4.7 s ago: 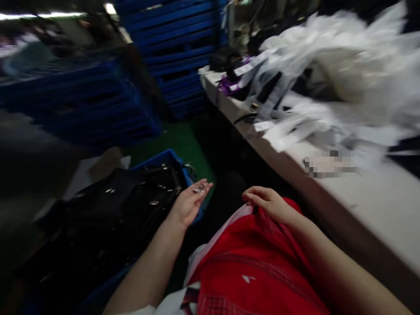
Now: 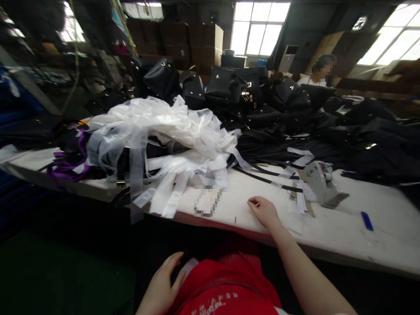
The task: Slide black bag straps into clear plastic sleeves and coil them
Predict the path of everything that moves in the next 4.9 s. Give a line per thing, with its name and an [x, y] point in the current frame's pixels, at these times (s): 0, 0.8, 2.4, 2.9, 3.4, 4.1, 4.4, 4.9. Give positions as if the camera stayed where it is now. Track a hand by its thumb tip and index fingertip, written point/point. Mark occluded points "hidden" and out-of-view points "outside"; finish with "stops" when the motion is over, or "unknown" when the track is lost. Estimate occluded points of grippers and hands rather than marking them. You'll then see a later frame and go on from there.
clear plastic sleeve: [279, 199] [220, 229] [204, 220] [209, 227] [215, 233] [223, 210] [218, 213] hidden
clear plastic sleeve: [241, 161] [241, 161] [241, 161] [241, 161] [241, 161] [241, 161] [245, 144] [224, 222]
pile of clear plastic sleeves: [164, 147] [164, 147] [164, 147] [164, 147] [164, 147] [164, 147] [164, 147] [172, 153]
left hand: [182, 271]/[185, 255] [227, 212]/[230, 221] [211, 197]/[210, 201] unknown
right hand: [251, 203]/[250, 202] [208, 275]/[206, 275] unknown

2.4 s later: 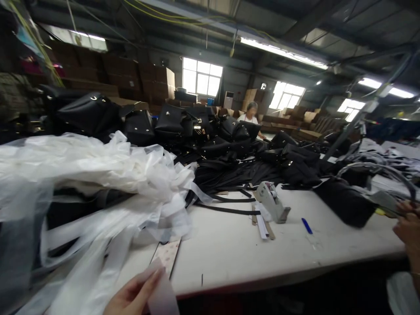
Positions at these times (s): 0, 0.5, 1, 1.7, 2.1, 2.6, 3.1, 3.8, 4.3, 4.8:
clear plastic sleeve: [161, 293] [171, 300] [180, 307] [189, 262] [182, 271] hidden hidden hidden hidden hidden
clear plastic sleeve: [201, 194] [201, 194] [201, 194] [201, 194] [202, 179] [185, 298] [164, 268] [211, 192] [210, 215] [209, 247]
pile of clear plastic sleeves: [92, 197] [92, 197] [92, 197] [92, 197] [92, 197] [96, 215] [91, 225] [95, 202] [86, 201] [60, 211]

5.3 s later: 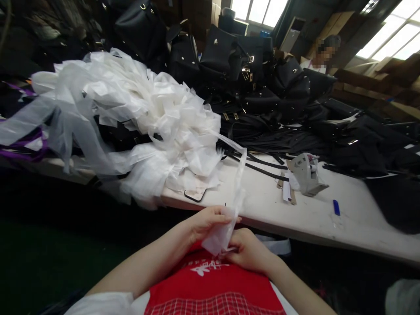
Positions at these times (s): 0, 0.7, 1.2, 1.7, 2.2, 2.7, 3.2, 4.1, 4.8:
clear plastic sleeve: [230, 214] [215, 183] [241, 169] [230, 166] [303, 174] [201, 214] [202, 212] [211, 216] [204, 219]
left hand: [232, 224]/[235, 224] [196, 241]/[195, 241] [201, 160]/[199, 161] [200, 146]/[197, 145] [202, 142]/[200, 143] [195, 211]/[205, 213] [193, 242]/[188, 244] [216, 234]/[214, 234] [203, 213]/[199, 229]
right hand: [222, 262]/[221, 260] [244, 159]/[235, 155] [241, 159]/[241, 164] [225, 146]/[223, 153] [323, 180]/[316, 182] [195, 242]/[193, 255] [219, 195]/[210, 191] [209, 214]/[217, 223] [209, 217]/[214, 222]

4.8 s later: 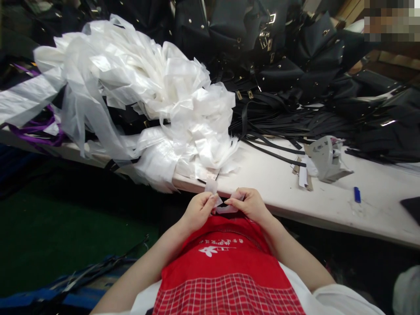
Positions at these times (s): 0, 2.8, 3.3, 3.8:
clear plastic sleeve: [219, 201] [210, 185] [252, 157] [299, 213]
black bag strap: hidden [281, 99] [351, 100] [317, 157]
left hand: [218, 196]/[215, 211] [212, 184]/[205, 198] [257, 168]/[260, 176] [324, 251]/[299, 256]
right hand: [225, 200]/[229, 204] [295, 79]/[286, 83] [417, 43]/[405, 54] [387, 90]/[362, 85]

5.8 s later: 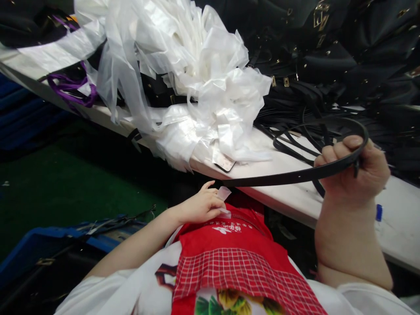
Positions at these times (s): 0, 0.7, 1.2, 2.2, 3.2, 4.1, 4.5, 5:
clear plastic sleeve: [224, 199] [229, 199] [234, 208] [239, 204] [235, 204] [235, 202] [232, 204] [233, 201]
black bag strap: [308, 175] [307, 182] [291, 168] [288, 152] [279, 169] [294, 189] [286, 188] [275, 187]
left hand: [222, 212]/[224, 216] [228, 212]/[232, 218] [235, 225]/[238, 231] [244, 209]/[247, 215] [246, 197]/[239, 208] [248, 204]/[244, 204] [247, 199]/[237, 206] [247, 194]/[237, 204]
right hand: [362, 143]/[351, 148] [357, 145]/[349, 148] [319, 125]/[315, 128] [309, 133]/[314, 141] [248, 181]/[248, 187] [263, 187]/[257, 187] [272, 187]/[247, 191] [254, 186]/[239, 174]

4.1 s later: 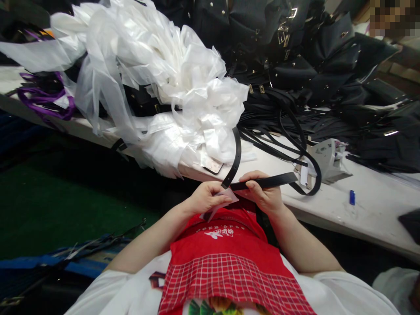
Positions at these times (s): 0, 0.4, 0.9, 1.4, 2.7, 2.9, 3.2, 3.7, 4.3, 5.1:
clear plastic sleeve: [223, 200] [220, 202] [221, 199] [224, 205] hidden hidden [227, 193] [233, 191] [236, 195] [254, 189]
black bag strap: [272, 181] [266, 181] [257, 181] [244, 176] [253, 148] [261, 157] [252, 149] [259, 146] [258, 150] [267, 141]
left hand: [235, 200]/[232, 202] [233, 195]/[225, 204] [233, 191]/[226, 202] [235, 195]/[235, 206] unknown
right hand: [246, 182]/[241, 183] [253, 181]/[233, 188] [238, 182]/[225, 173] [245, 161]/[234, 163] [242, 143]/[232, 150] [265, 131]/[257, 138] [242, 146]/[235, 153] [249, 142]/[244, 150] [248, 145]/[240, 154] [290, 112]/[286, 124]

